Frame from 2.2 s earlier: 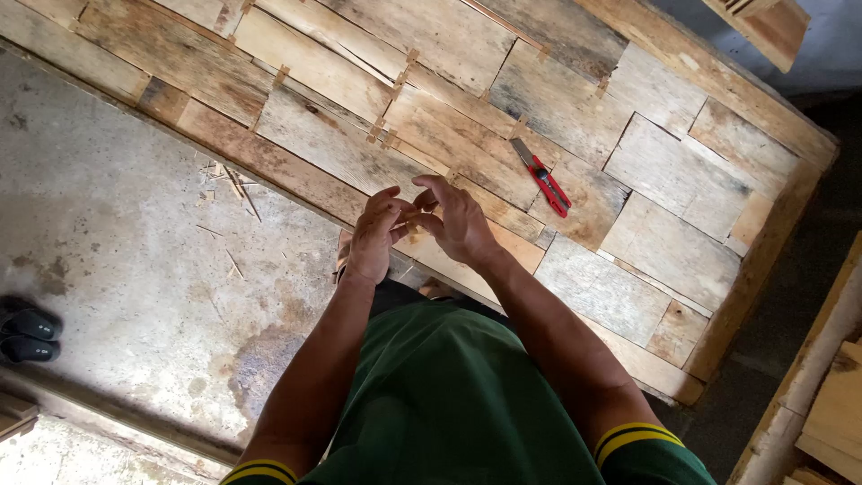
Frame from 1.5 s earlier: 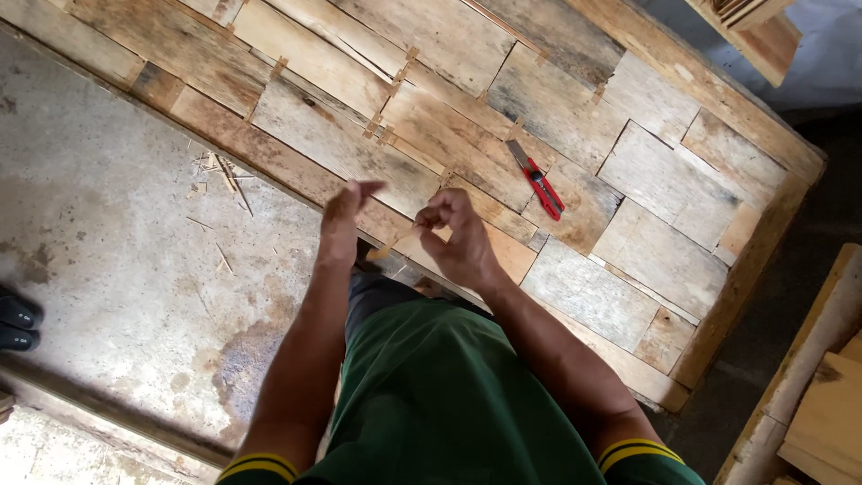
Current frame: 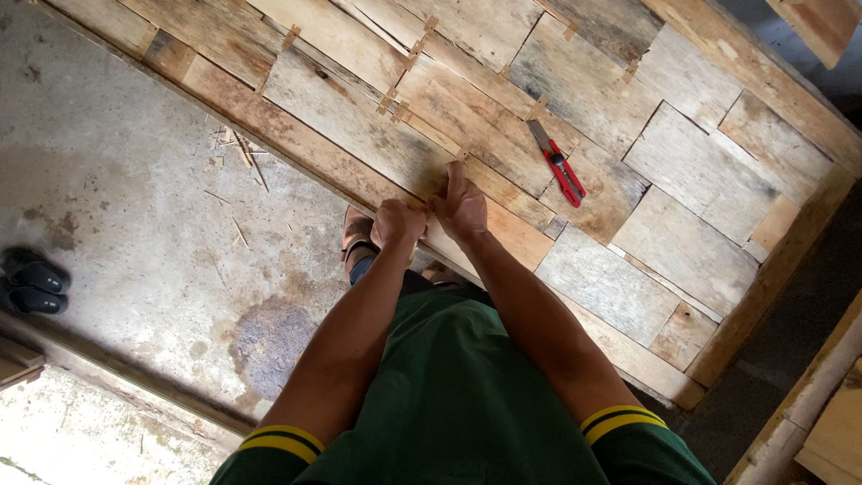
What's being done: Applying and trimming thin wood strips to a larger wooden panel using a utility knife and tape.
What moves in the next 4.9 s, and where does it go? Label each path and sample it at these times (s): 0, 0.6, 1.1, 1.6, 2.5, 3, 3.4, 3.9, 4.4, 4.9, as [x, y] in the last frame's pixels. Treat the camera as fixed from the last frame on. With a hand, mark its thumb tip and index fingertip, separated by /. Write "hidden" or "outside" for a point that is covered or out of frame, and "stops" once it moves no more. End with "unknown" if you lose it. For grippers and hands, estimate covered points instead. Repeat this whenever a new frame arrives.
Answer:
red utility knife: [558, 162] [558, 162] [558, 162] [558, 162] [513, 190] [461, 228] [459, 228] [588, 197] stops
brown tape strip: [428, 207] [427, 213] [430, 215] [430, 217] [423, 218] [414, 231] [413, 232] [413, 235] [435, 228] [456, 211]
left hand: [421, 213]/[417, 226] [417, 219]/[414, 232] [419, 215]/[410, 227] [420, 221]/[416, 233] [425, 214]/[422, 217] [422, 215]/[420, 216] [421, 215]/[421, 213] [417, 194]/[422, 195] [437, 188]/[448, 196] [451, 196]/[458, 210]
right hand: [432, 195]/[447, 171] [438, 195]/[458, 176] [437, 199]/[457, 171] [440, 210]/[453, 179] [524, 198]/[527, 203] [481, 243]/[482, 224] [480, 244]/[481, 228] [585, 224]/[610, 208] [525, 212]/[530, 208] [467, 207]/[470, 205]

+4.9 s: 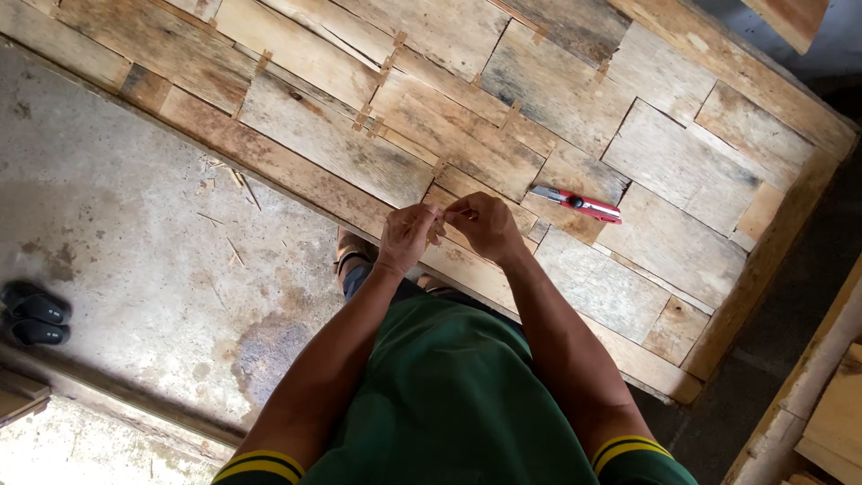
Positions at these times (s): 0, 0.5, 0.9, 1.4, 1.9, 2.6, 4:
brown tape strip: [439, 220] [439, 215] [433, 179] [433, 176] [433, 174] [440, 167] [435, 177]
left hand: [432, 205]/[442, 218] [440, 212]/[429, 195] [431, 181]/[429, 178] [428, 180]/[428, 183] [426, 184]/[419, 193] [427, 184]/[405, 186] [426, 183]/[419, 195]
right hand: [449, 216]/[452, 213] [445, 208]/[448, 209] [453, 167]/[446, 170] [438, 159]/[440, 158] [435, 162]/[440, 157] [454, 145]/[457, 142] [434, 177]/[449, 146]

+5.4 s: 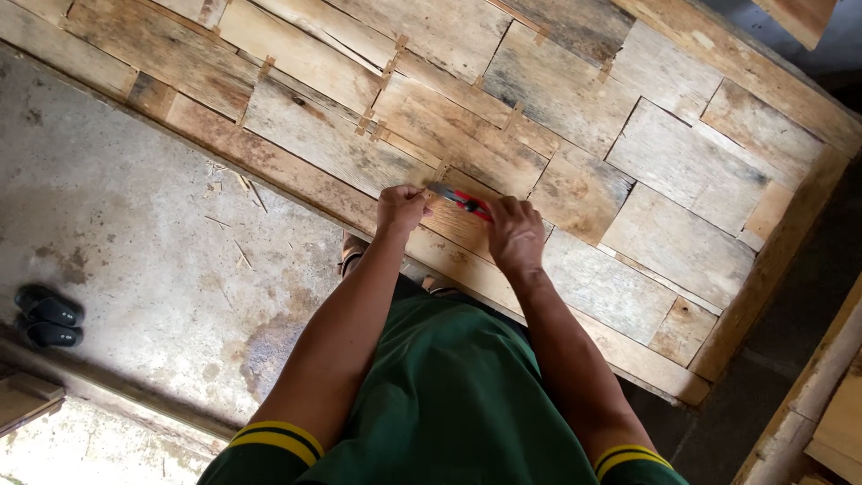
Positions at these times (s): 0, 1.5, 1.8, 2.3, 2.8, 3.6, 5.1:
red utility knife: [471, 206] [641, 260] [643, 268] stops
brown tape strip: [428, 202] [430, 192] [480, 204] [538, 211] [532, 208] [543, 154] [540, 143]
left hand: [424, 195]/[426, 198] [423, 193]/[424, 192] [468, 191]/[480, 201] [525, 189]/[532, 210] [520, 168]/[530, 190] [539, 153]/[535, 157] [529, 143]/[511, 162]
right hand: [490, 219]/[490, 204] [626, 288]/[641, 279] [633, 268]/[642, 277] [551, 209]/[549, 205] [543, 212]/[546, 212] [553, 136]/[556, 139] [542, 129]/[564, 125]

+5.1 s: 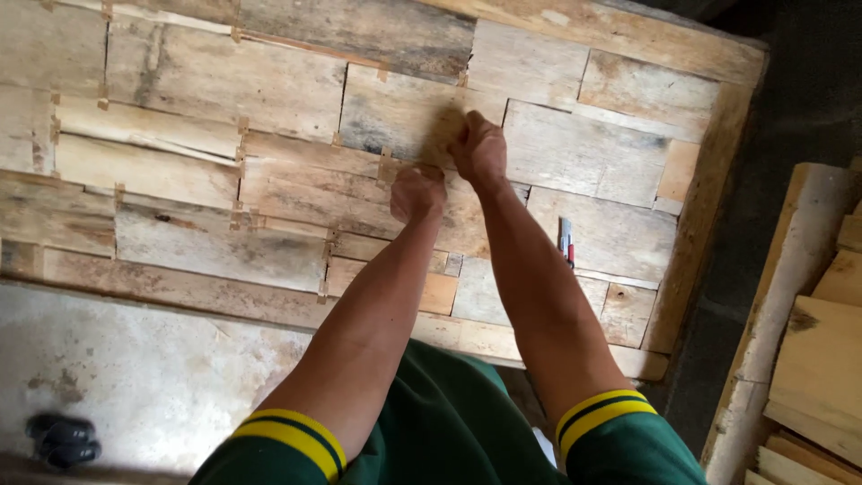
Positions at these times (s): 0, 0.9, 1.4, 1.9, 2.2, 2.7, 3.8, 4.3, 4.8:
red utility knife: [567, 251] [567, 265] [549, 256] [476, 194] [474, 190] [544, 222] [570, 272] stops
brown tape strip: [446, 164] [442, 185] [440, 185] [441, 194] [442, 191] [429, 193] [444, 245] [446, 247] [438, 215]
left hand: [437, 165]/[427, 189] [442, 178]/[441, 194] [440, 183]/[439, 182] [438, 188]/[440, 187] [441, 184]/[442, 183] [423, 182]/[424, 177] [428, 230]/[445, 245] [437, 236]/[441, 239] [435, 214]/[437, 220]
right hand: [442, 152]/[462, 142] [546, 270]/[574, 252] [539, 255]/[547, 245] [476, 185]/[476, 179] [471, 185]/[472, 177] [542, 227]/[542, 219] [453, 247]/[458, 246] [457, 248]/[457, 252] [438, 202]/[441, 202]

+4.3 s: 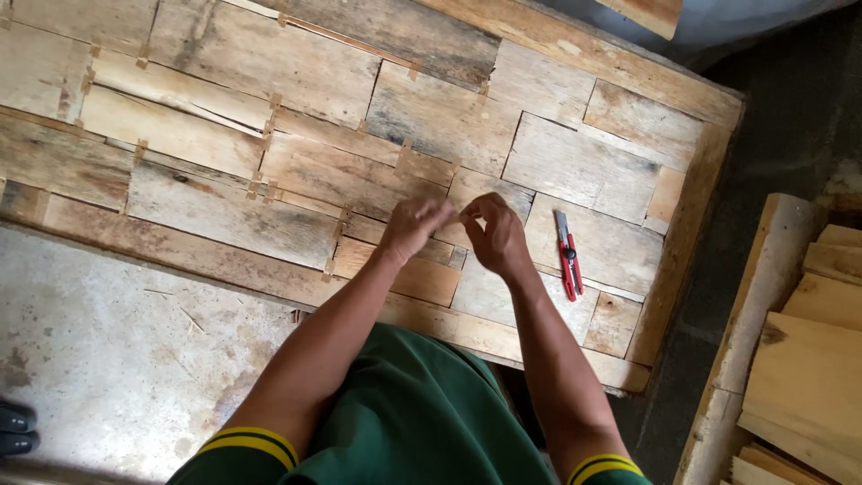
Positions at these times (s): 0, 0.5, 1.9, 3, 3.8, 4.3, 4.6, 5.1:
red utility knife: [568, 255] [568, 255] [568, 255] [570, 243] [481, 203] [520, 217] [544, 228] [543, 238]
brown tape strip: [457, 216] [446, 195] [453, 190] [444, 199] [443, 207] [443, 205] [437, 217] [459, 243]
left hand: [450, 204]/[450, 213] [443, 195]/[443, 202] [441, 193]/[436, 197] [445, 199]/[445, 203] [446, 197]/[445, 200] [440, 189]/[439, 193] [418, 187]/[434, 203] [431, 222]/[450, 245]
right hand: [469, 214]/[469, 218] [449, 179]/[451, 180] [459, 175]/[476, 167] [563, 255]/[570, 248] [486, 219]/[494, 202] [522, 231]/[523, 219] [549, 253]/[558, 236] [466, 247]/[463, 235]

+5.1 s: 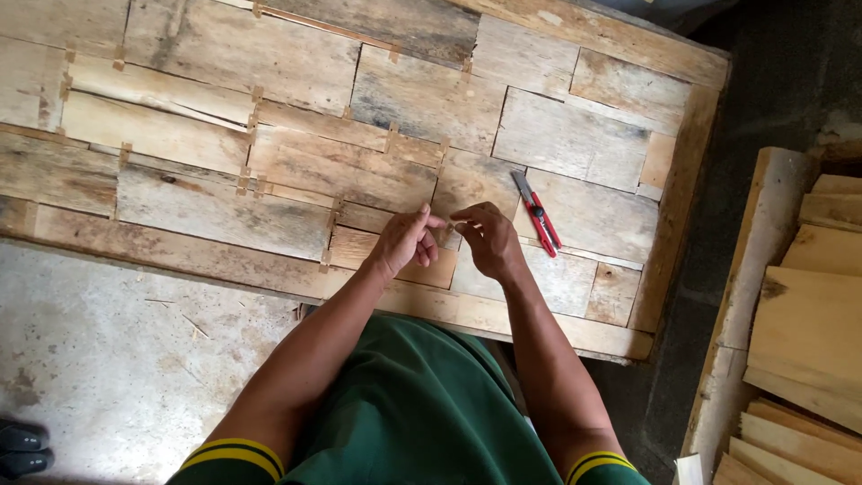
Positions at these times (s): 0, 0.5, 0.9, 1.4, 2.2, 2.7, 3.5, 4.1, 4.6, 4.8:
brown tape strip: [453, 224] [439, 247] [445, 241] [435, 218] [430, 220] [432, 219] [429, 220] [433, 218] stops
left hand: [424, 204]/[444, 227] [422, 220]/[441, 246] [403, 229]/[404, 219] [405, 254]/[408, 227] [407, 252]/[411, 223] [407, 266]/[416, 239] [416, 275]/[419, 229] [418, 271]/[412, 252] [417, 275]/[410, 257] [417, 275]/[415, 251]
right hand: [460, 226]/[456, 214] [443, 248]/[449, 246] [452, 240]/[452, 239] [437, 215]/[433, 218] [433, 211]/[434, 214] [440, 210]/[440, 207] [434, 210]/[439, 207] [445, 210]/[439, 212] [450, 207]/[435, 199] [451, 205]/[436, 197]

